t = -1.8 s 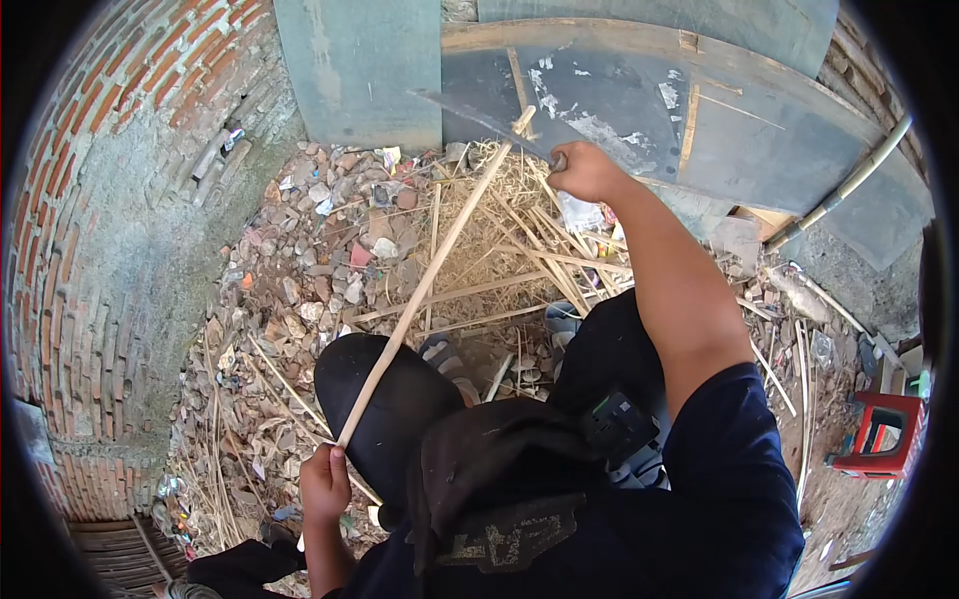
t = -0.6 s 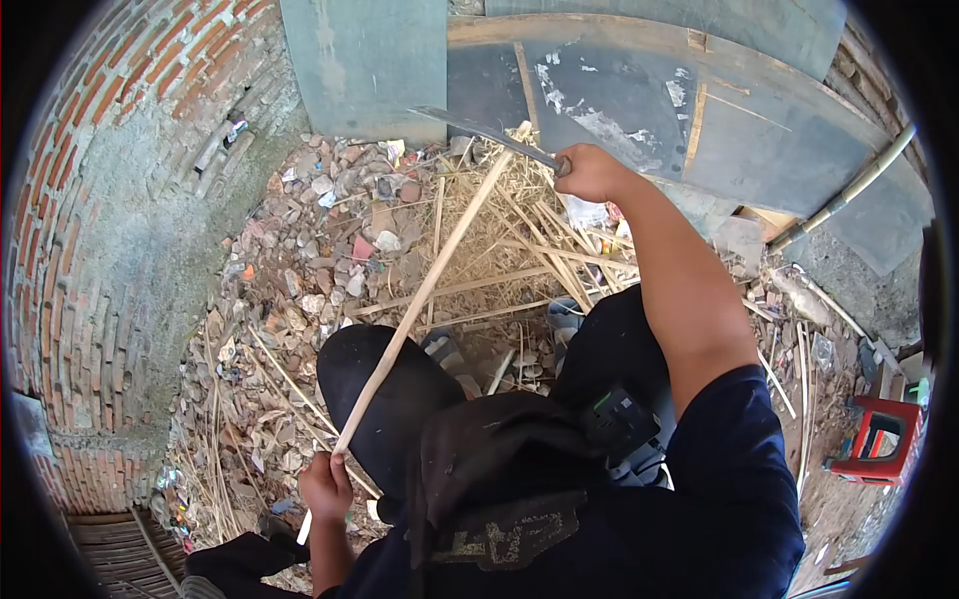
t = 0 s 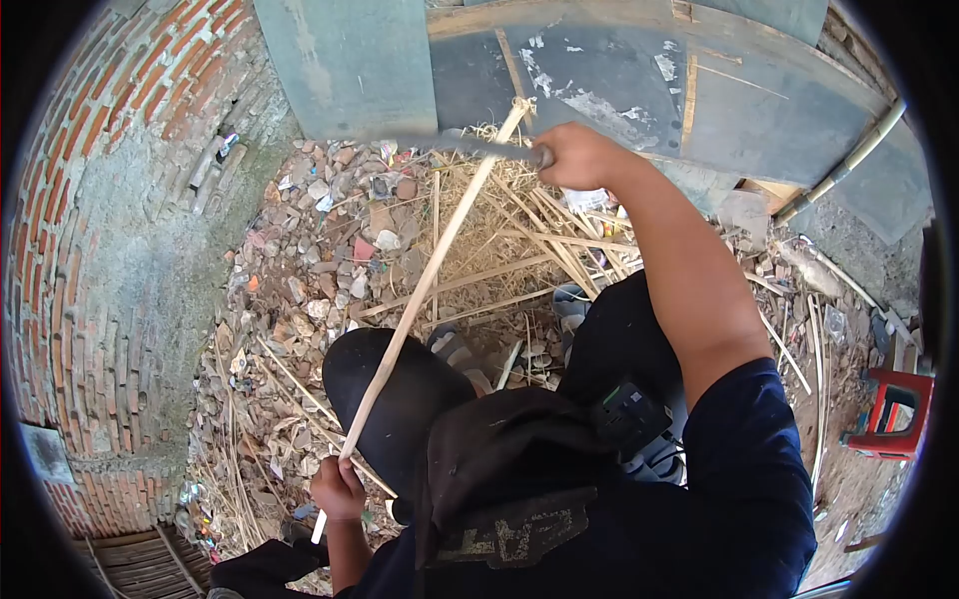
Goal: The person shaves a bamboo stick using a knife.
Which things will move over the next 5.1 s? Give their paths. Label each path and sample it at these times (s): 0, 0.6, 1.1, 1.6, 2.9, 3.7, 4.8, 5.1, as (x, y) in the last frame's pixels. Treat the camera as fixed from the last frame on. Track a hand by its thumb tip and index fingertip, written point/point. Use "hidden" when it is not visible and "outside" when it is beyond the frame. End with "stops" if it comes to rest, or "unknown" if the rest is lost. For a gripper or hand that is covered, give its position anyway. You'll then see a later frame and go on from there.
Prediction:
long-bladed knife: (468, 145) (558, 48) (391, 245) (401, 211) (386, 255) (413, 224) (412, 239) (434, 165)
left hand: (342, 459)/(341, 468) (350, 463)/(348, 469) (365, 462)/(364, 472) (367, 464)/(361, 469) (370, 462)/(366, 473) (369, 460)/(364, 469) (365, 462)/(361, 472) (361, 461)/(357, 475)
right hand: (548, 174)/(546, 165) (577, 127)/(582, 122) (490, 237)/(491, 225) (484, 235)/(491, 231) (482, 247)/(485, 236) (499, 229)/(504, 224) (508, 219)/(509, 213) (521, 189)/(524, 184)

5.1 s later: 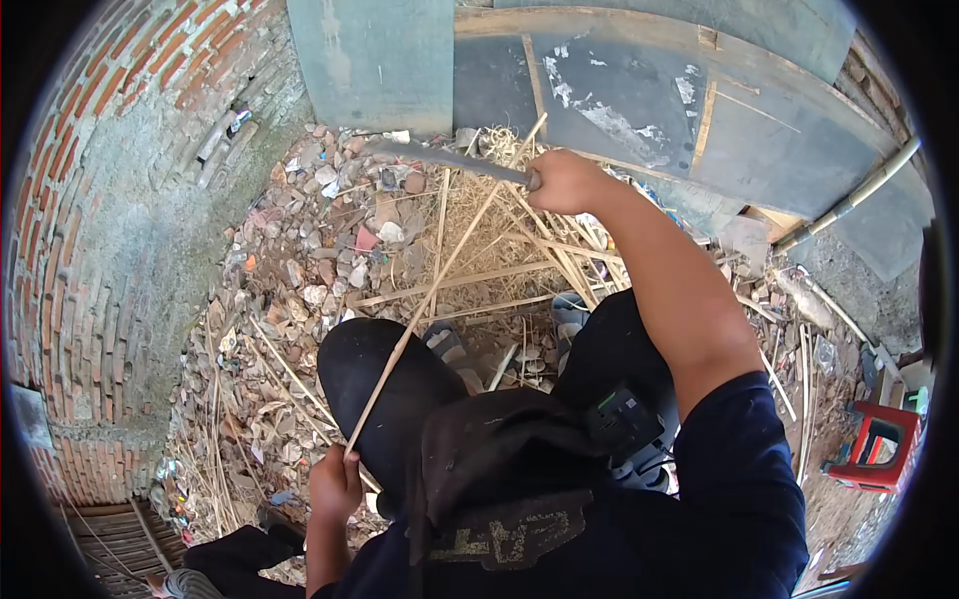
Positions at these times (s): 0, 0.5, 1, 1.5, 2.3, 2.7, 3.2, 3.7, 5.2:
long thin bamboo stick: (436, 283) (434, 266) (437, 279) (438, 288) (429, 266) (425, 269) (426, 280) (420, 280) (389, 240)
long-bladed knife: (454, 160) (450, 180) (498, 144) (527, 97) (428, 221) (412, 233) (426, 201) (440, 175) (437, 183)
right hand: (538, 193)/(540, 189) (546, 190)/(547, 188) (563, 181)/(563, 179) (585, 162)/(586, 153) (525, 223)/(525, 214) (509, 235)/(512, 226) (510, 229)/(519, 228) (518, 217)/(526, 211) (535, 163)/(536, 151)

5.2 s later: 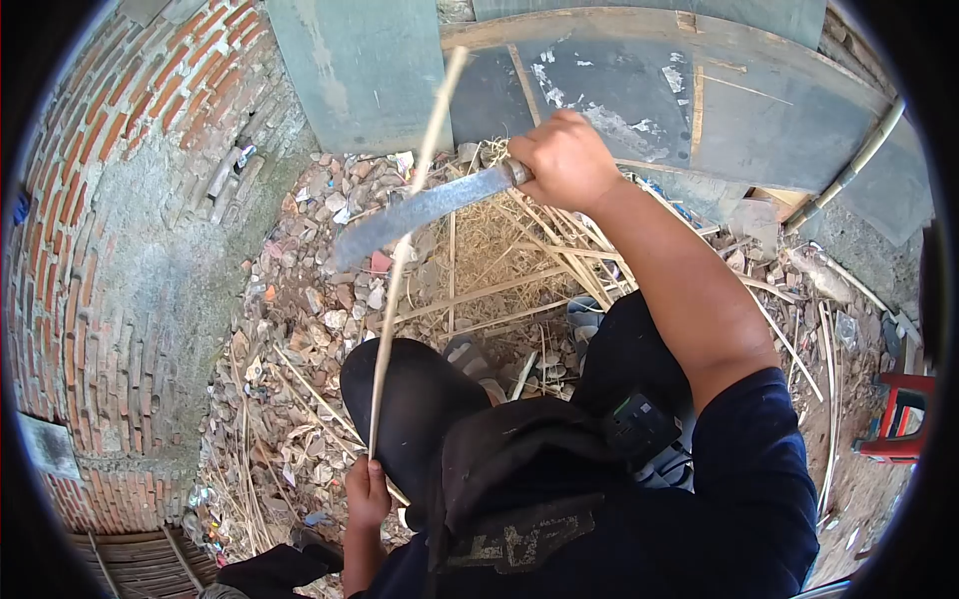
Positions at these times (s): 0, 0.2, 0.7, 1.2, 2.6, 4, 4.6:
long thin bamboo stick: (399, 262) (385, 262) (405, 283) (405, 279) (427, 295) (429, 283) (420, 276)
long-bladed knife: (435, 204) (431, 218) (398, 282) (379, 278) (421, 205) (414, 213) (411, 258)
right hand: (527, 174)/(527, 162) (524, 196)/(525, 179) (498, 258)/(495, 237) (474, 266)/(476, 259) (498, 227)/(501, 225) (498, 220)/(503, 220) (498, 234)/(498, 227)

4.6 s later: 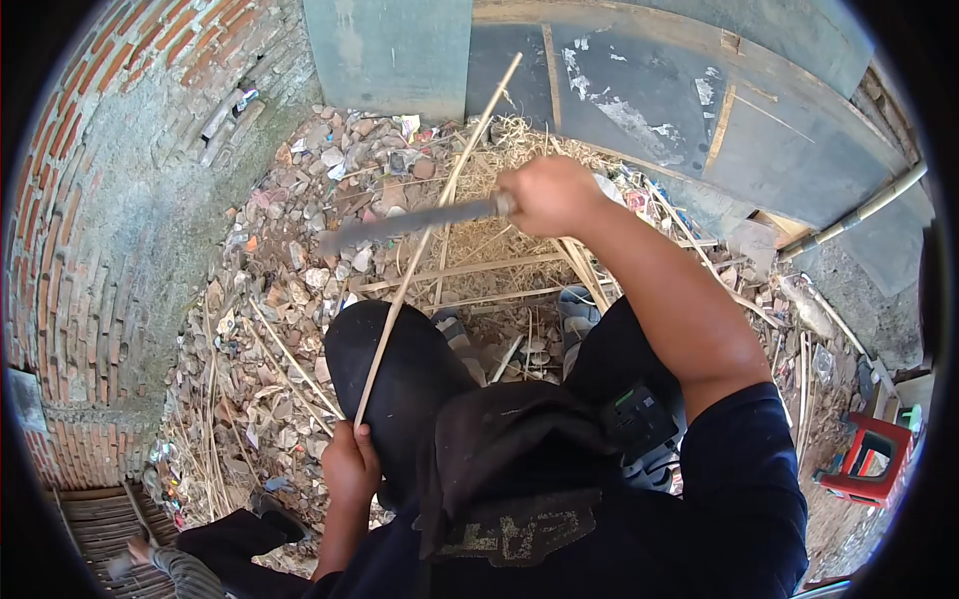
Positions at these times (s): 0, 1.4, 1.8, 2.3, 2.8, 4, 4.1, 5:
long thin bamboo stick: (424, 241) (436, 263) (436, 265) (433, 265) (433, 275) (416, 256) (415, 259) (417, 268)
long-bladed knife: (421, 220) (418, 228) (403, 261) (412, 225) (418, 215) (397, 220) (393, 220) (401, 217)
left hand: (362, 424)/(357, 434) (362, 449)/(355, 460) (367, 449)/(362, 457) (368, 449)/(361, 456) (364, 448)/(356, 456) (361, 443)/(360, 455) (359, 447)/(358, 459) (352, 445)/(350, 460)
right hand: (518, 209)/(517, 202) (524, 212)/(517, 198) (508, 226)/(499, 212) (510, 216)/(506, 204) (517, 221)/(515, 208) (494, 224)/(495, 214) stops

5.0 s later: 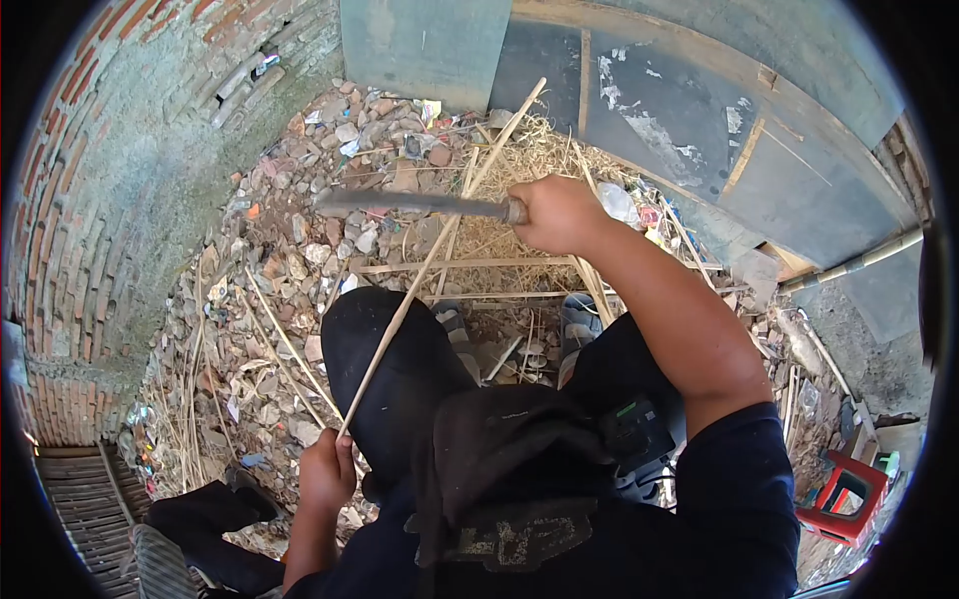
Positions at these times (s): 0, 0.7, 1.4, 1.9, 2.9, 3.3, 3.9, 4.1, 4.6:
long thin bamboo stick: (432, 256) (434, 266) (456, 271) (438, 259) (449, 251) (451, 247) (452, 258) (436, 266) (444, 254)
long-bladed knife: (424, 202) (475, 165) (464, 203) (466, 158) (475, 161) (490, 150) (485, 197) (569, 101) (516, 120)
left hand: (345, 434)/(341, 448) (342, 429)/(337, 446) (344, 426)/(333, 438) (342, 427)/(336, 438) (340, 427)/(331, 441) (341, 425)/(334, 442) (335, 439)/(328, 457) (328, 449)/(322, 468) (336, 438)/(329, 453)
right hand: (525, 226)/(524, 212) (554, 190)/(560, 199) (564, 215)/(562, 209) (548, 200)/(547, 194) (569, 185)/(569, 187) (583, 183)/(577, 178) (581, 188)/(578, 188) (623, 159)/(618, 158) (600, 170)/(596, 171)

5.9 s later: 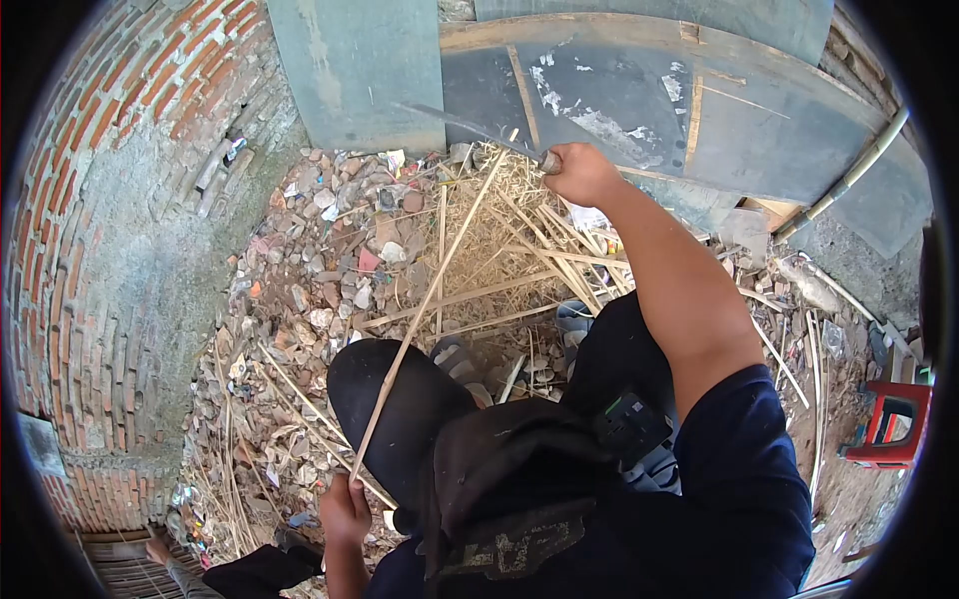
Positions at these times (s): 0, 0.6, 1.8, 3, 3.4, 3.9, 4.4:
long thin bamboo stick: (424, 304) (423, 312) (411, 290) (410, 293) (407, 295) (415, 292) (407, 289)
long-bladed knife: (481, 132) (441, 187) (407, 247) (398, 279) (400, 244) (397, 274) (418, 199)
right hand: (551, 166)/(552, 167) (534, 196)/(535, 194) (496, 246)/(496, 245) (490, 247)/(490, 244) (492, 243)/(491, 236) (488, 256)/(486, 250) (504, 218)/(508, 206)

